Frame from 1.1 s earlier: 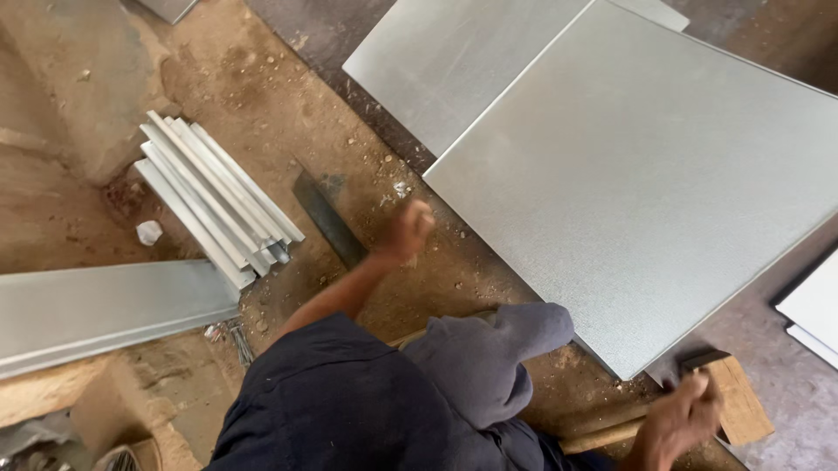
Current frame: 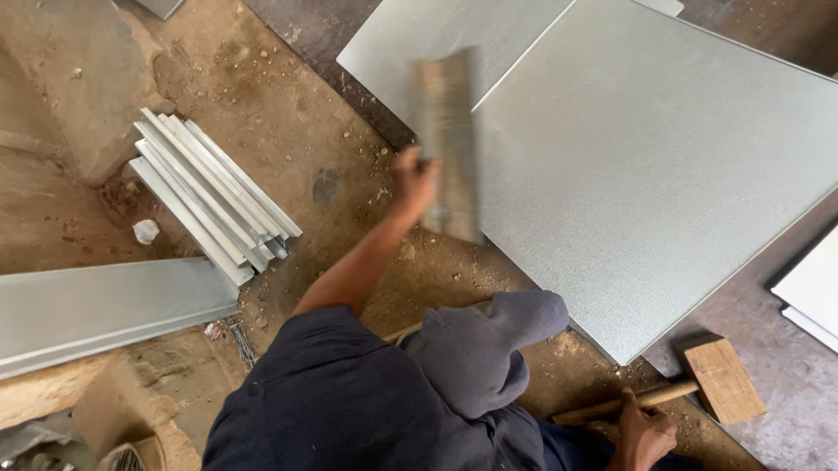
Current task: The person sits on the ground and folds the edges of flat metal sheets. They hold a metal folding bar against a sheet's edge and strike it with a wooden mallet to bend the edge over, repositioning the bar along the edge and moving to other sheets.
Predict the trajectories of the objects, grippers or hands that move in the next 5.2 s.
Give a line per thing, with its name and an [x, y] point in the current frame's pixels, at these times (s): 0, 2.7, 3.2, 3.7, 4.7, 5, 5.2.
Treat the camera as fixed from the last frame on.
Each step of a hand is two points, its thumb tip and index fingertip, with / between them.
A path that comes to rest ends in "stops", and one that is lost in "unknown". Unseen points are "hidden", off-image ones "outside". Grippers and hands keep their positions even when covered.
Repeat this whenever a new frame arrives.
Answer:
metal folding bar: [446, 144] [619, 306] [627, 306] [637, 306] [679, 266] [679, 264] [686, 264]
wooden mallet: [700, 385] [662, 396] [636, 390] [636, 383] [749, 373] [749, 338] [811, 375]
left hand: [436, 164]/[428, 157] [626, 283]/[664, 282] unknown
right hand: [629, 388]/[637, 412] [584, 446]/[553, 446] [570, 433]/[547, 438] [565, 424]/[545, 435] [664, 403]/[634, 398] [674, 386]/[641, 391] [706, 375]/[667, 380]

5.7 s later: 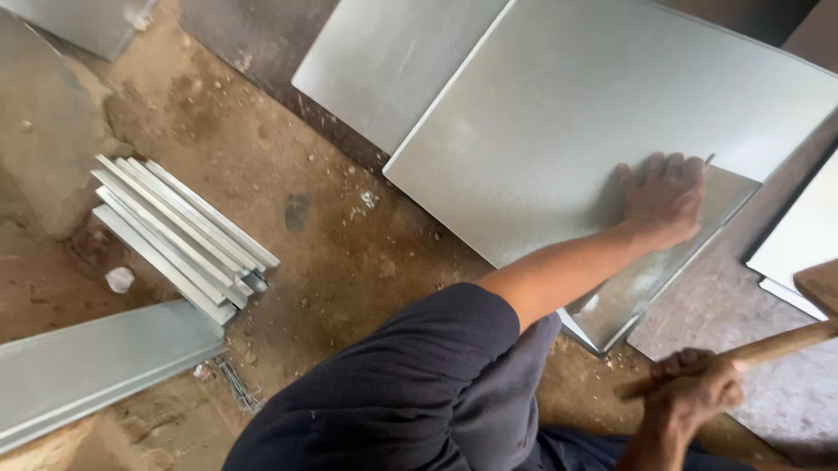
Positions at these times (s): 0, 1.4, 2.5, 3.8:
wooden mallet: [809, 334] [779, 248] [815, 299] [769, 283]
left hand: [686, 210]/[690, 171] [693, 207]/[695, 151] [671, 223]/[684, 163] [663, 214]/[680, 163]
right hand: [711, 345]/[685, 353] [724, 300]/[690, 322] [740, 320]/[697, 334] [702, 347]/[664, 367]

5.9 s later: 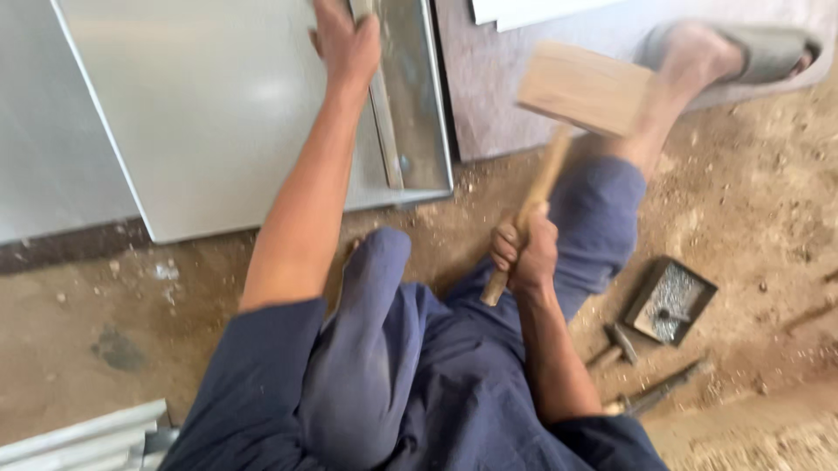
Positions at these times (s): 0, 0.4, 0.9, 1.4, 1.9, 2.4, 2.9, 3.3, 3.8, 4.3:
metal folding bar: [406, 85] [372, 67] outside outside outside outside outside outside stops
wooden mallet: [570, 124] [449, 124] [479, 79] [486, 57] outside outside outside outside outside outside
left hand: outside [359, 60]/[318, 21] outside outside outside outside outside outside outside outside
right hand: [537, 207]/[512, 230] [460, 202]/[473, 230] [442, 176]/[465, 193] [467, 140]/[468, 168] outside/[470, 38] outside outside outside outside outside

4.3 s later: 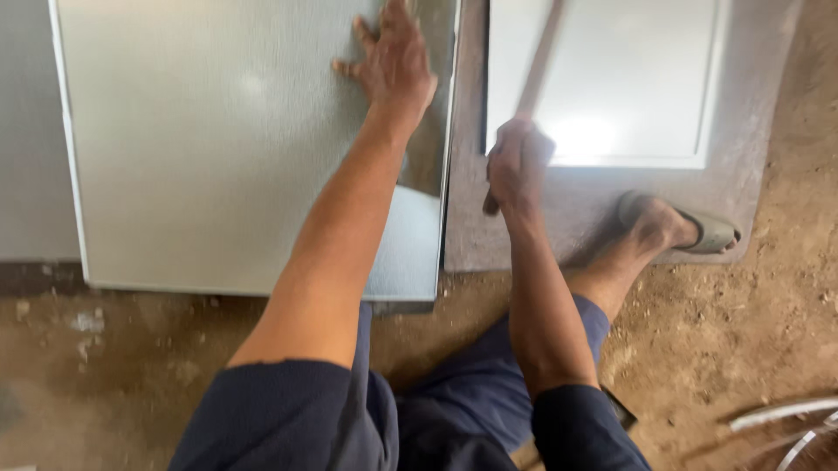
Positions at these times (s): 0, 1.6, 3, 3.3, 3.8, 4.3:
metal folding bar: [439, 92] [423, 113] [67, 376] [47, 416] stops
wooden mallet: [543, 55] [594, 159] [510, 257] stops
large metal sheet with folded edges: [255, 118] [255, 118] [291, 133] [305, 143] [336, 123] [370, 142]
left hand: [413, 63]/[400, 10] [416, 53]/[404, 58] [43, 381]/outside [62, 293]/outside [228, 230]/[237, 236] [234, 237]/[237, 231]
right hand: [525, 111]/[498, 141] [573, 250]/[538, 264] [428, 280]/[431, 271] [458, 268]/[457, 266] [482, 277]/[462, 274] [488, 278]/[476, 272]

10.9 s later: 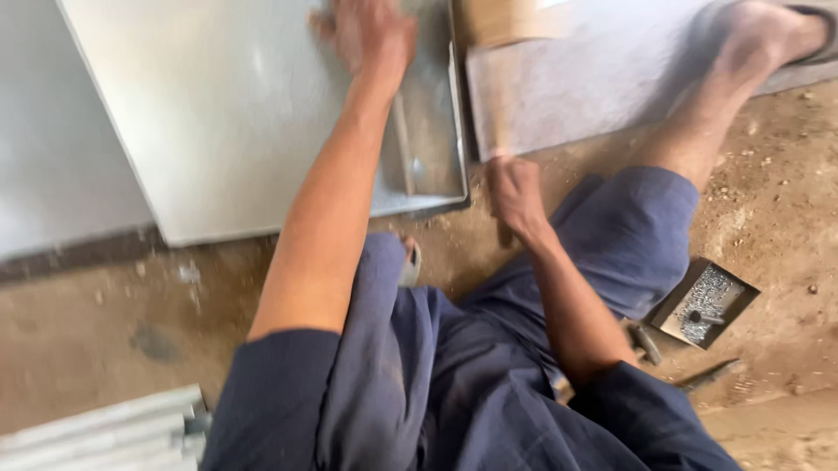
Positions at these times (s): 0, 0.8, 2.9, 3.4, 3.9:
wooden mallet: [498, 46] outside [522, 102] [502, 167] [626, 121]
right hand: [513, 150]/[498, 184] [508, 56]/[494, 101] [517, 212]/[512, 239] [521, 253]/[515, 273] [569, 215]/[536, 238]

